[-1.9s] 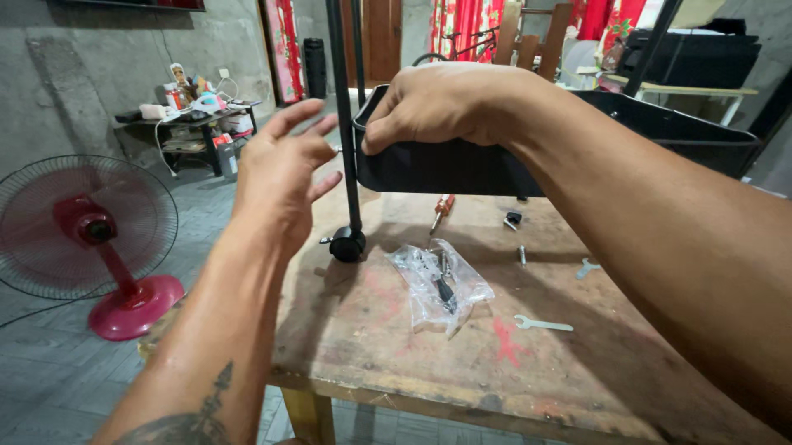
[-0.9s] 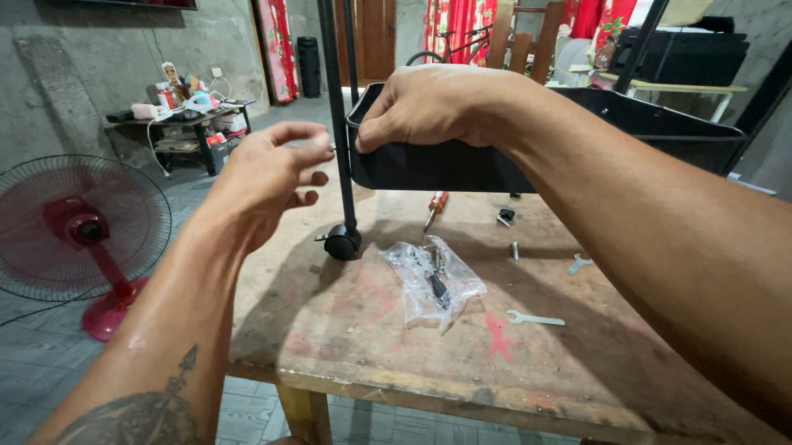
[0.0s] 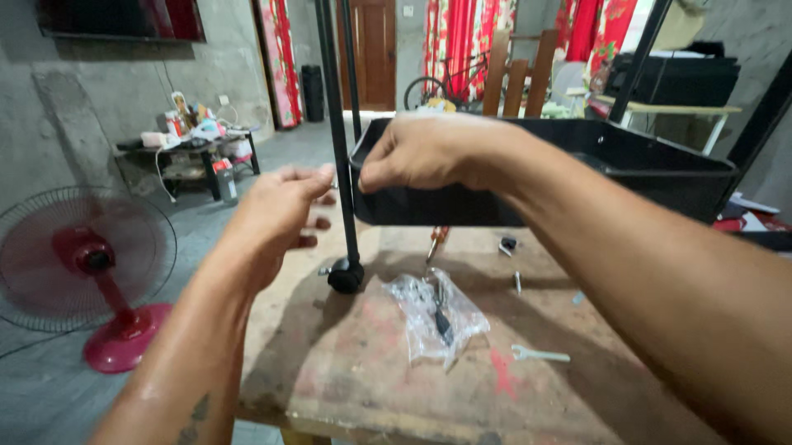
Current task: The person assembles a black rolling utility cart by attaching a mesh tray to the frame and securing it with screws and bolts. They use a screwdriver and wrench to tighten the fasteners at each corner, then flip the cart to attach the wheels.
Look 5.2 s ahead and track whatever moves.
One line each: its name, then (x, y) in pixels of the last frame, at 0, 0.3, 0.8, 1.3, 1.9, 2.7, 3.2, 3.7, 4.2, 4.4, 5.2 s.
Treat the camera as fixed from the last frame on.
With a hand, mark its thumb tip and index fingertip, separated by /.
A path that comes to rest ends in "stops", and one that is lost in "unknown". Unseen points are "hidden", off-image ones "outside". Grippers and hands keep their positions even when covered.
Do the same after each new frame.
black mesh tray: (535, 176) (538, 174) (539, 175) (541, 175) (538, 175) (547, 171) stops
black wheeled cart frame: (343, 183) (343, 183) (343, 183) (343, 183) (343, 183) (356, 181) (358, 183) stops
small silver cap nut: (333, 185) hidden hidden hidden hidden (345, 183) (345, 183) (348, 187) (349, 184) (349, 185) (358, 188)
left hand: (329, 173)/(328, 194) (337, 179)/(334, 207) (335, 168)/(336, 200) (335, 175)/(336, 205) (334, 185)/(332, 201) (361, 204)/(367, 208) (360, 204)/(361, 215) (350, 180)/(346, 211) (350, 177)/(356, 203) (352, 181)/(350, 205) (357, 214)/(361, 201)
right hand: (366, 185)/(374, 182) (365, 186)/(373, 190) (365, 185)/(390, 196) (366, 184)/(375, 185) (367, 183)/(387, 193) (372, 196)/(374, 187) (379, 196)/(379, 194) (380, 202)/(383, 191) (382, 201)/(382, 195) (380, 202)/(383, 181) (393, 204)/(395, 179)

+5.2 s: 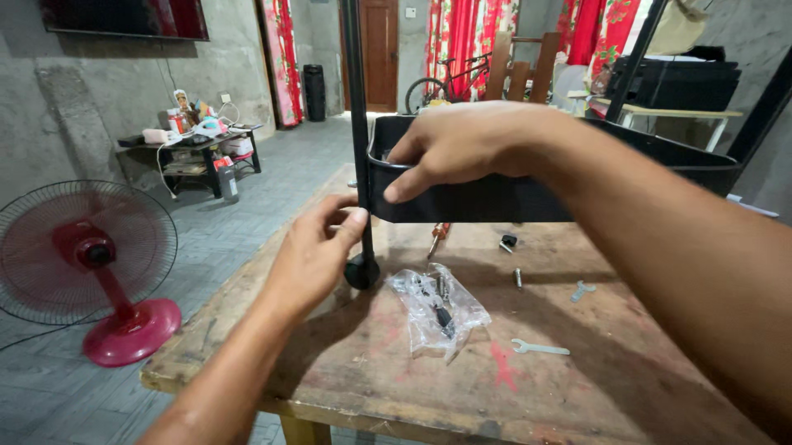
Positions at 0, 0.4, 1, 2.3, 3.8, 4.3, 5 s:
black wheeled cart frame: (363, 183) (371, 185) (375, 183) stops
clear plastic hardware bag: (438, 310) (438, 310) (438, 310) (443, 307) (447, 315) (452, 300) (446, 311)
left hand: (357, 212)/(361, 199) (371, 218)/(371, 207) (378, 240)/(376, 239) (425, 299)/(408, 301) (398, 298)/(395, 289) (399, 285)/(398, 278) (405, 289)/(400, 293)
right hand: (393, 201)/(395, 177) (411, 200)/(398, 185) (572, 272)/(539, 269) (473, 303)/(457, 294) (457, 304)/(452, 294) (463, 261)/(458, 257) (444, 294)/(435, 288)

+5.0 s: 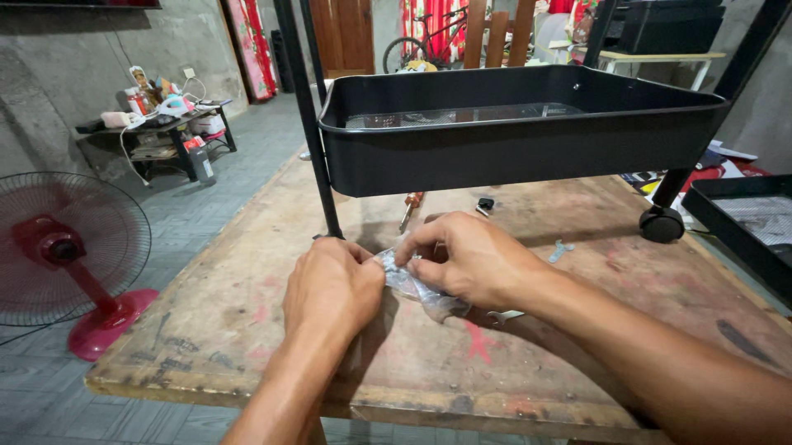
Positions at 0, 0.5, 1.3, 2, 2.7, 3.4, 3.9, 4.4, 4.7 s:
clear plastic hardware bag: (418, 284) (427, 293) (433, 296) (441, 293) stops
small silver bolt: hidden hidden hidden (432, 155) (385, 111) (364, 92) (362, 99) (359, 102) (356, 104)
left hand: (372, 264)/(369, 268) (383, 264)/(380, 269) (382, 272)/(380, 275) (415, 159)/(432, 192) (289, 47)/(314, 75) (306, 95)/(315, 106) (321, 93)/(332, 111) (325, 104)/(337, 120) (325, 100)/(336, 117)
right hand: (413, 267)/(405, 261) (407, 269)/(401, 257) (403, 269)/(402, 266) (448, 170)/(435, 161) (417, 39)/(406, 18) (364, 80)/(364, 89) (360, 89)/(364, 97) (361, 108)/(358, 108) (359, 105)/(360, 110)

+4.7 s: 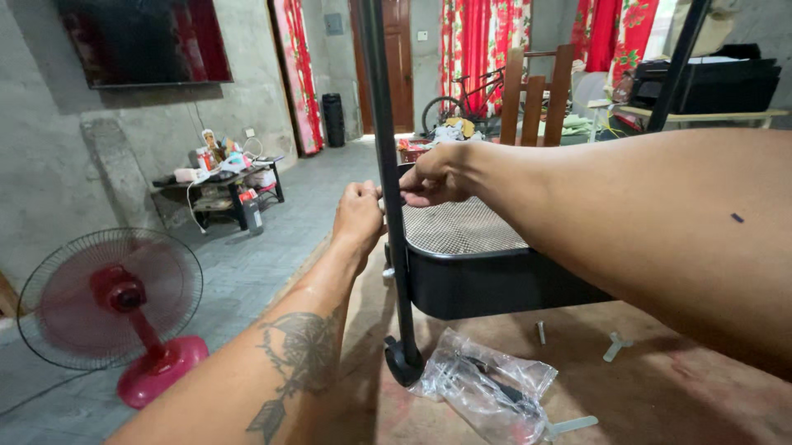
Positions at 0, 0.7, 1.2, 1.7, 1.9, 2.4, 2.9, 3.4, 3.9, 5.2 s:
left hand: (370, 181)/(379, 195) (350, 159)/(359, 164) (353, 174)/(360, 174) (359, 172)/(362, 184) (369, 172)/(373, 184) (371, 194)/(379, 208) (362, 197)/(371, 210) (357, 195)/(367, 206) (355, 185)/(366, 195) (368, 182)/(382, 189)

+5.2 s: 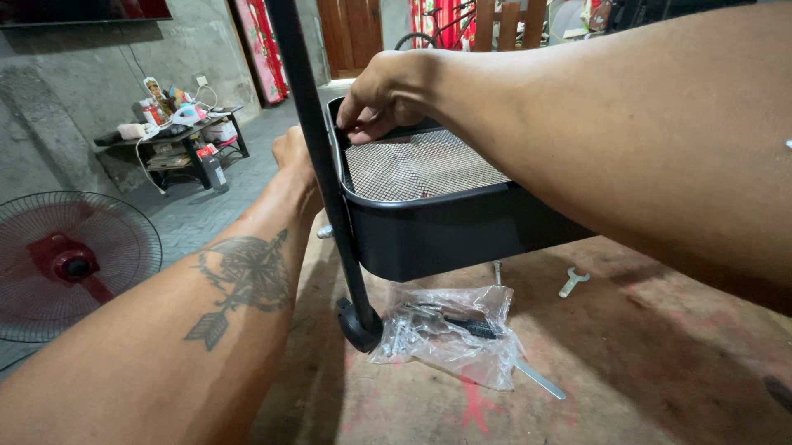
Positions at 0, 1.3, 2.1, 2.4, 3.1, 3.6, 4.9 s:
left hand: (313, 123)/(330, 132) (304, 135)/(325, 147) (307, 129)/(329, 145) (305, 129)/(330, 147) (306, 128)/(327, 143) (304, 122)/(326, 136) (306, 125)/(311, 138)

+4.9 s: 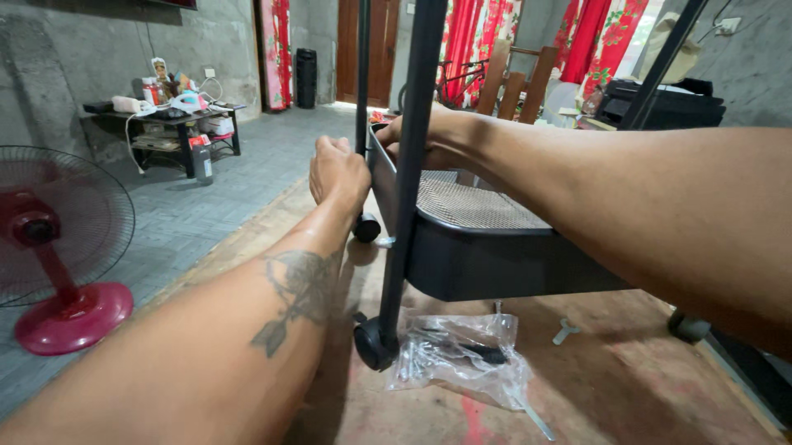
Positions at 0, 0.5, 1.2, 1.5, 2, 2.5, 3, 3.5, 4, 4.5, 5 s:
black wheeled cart frame: (400, 242) (400, 242) (404, 245) (400, 246) (393, 241) (394, 239) (388, 240) (389, 240) (386, 238) (389, 237) (378, 240)
small silver nut: hidden (327, 230) (343, 265) (343, 265) (343, 265) (343, 265) (343, 265) (343, 265) (343, 265) hidden hidden
left hand: (340, 139)/(340, 150) (319, 230)/(325, 226) (368, 160)/(366, 148) (365, 162)/(363, 147) (365, 160)/(360, 146) (364, 157)/(356, 144) (363, 159)/(355, 146) (364, 156)/(357, 144) (366, 156)/(362, 147) (369, 158)/(364, 152) (358, 152)/(353, 144)
right hand: (376, 149)/(370, 150) (376, 139)/(383, 143) (372, 144)/(386, 143) (374, 145)/(382, 146) (364, 118)/(366, 131) (363, 133)/(379, 130) (367, 130)/(377, 142) (366, 128)/(377, 151) (367, 127)/(374, 141) (361, 150)/(373, 162) (358, 130)/(371, 158)

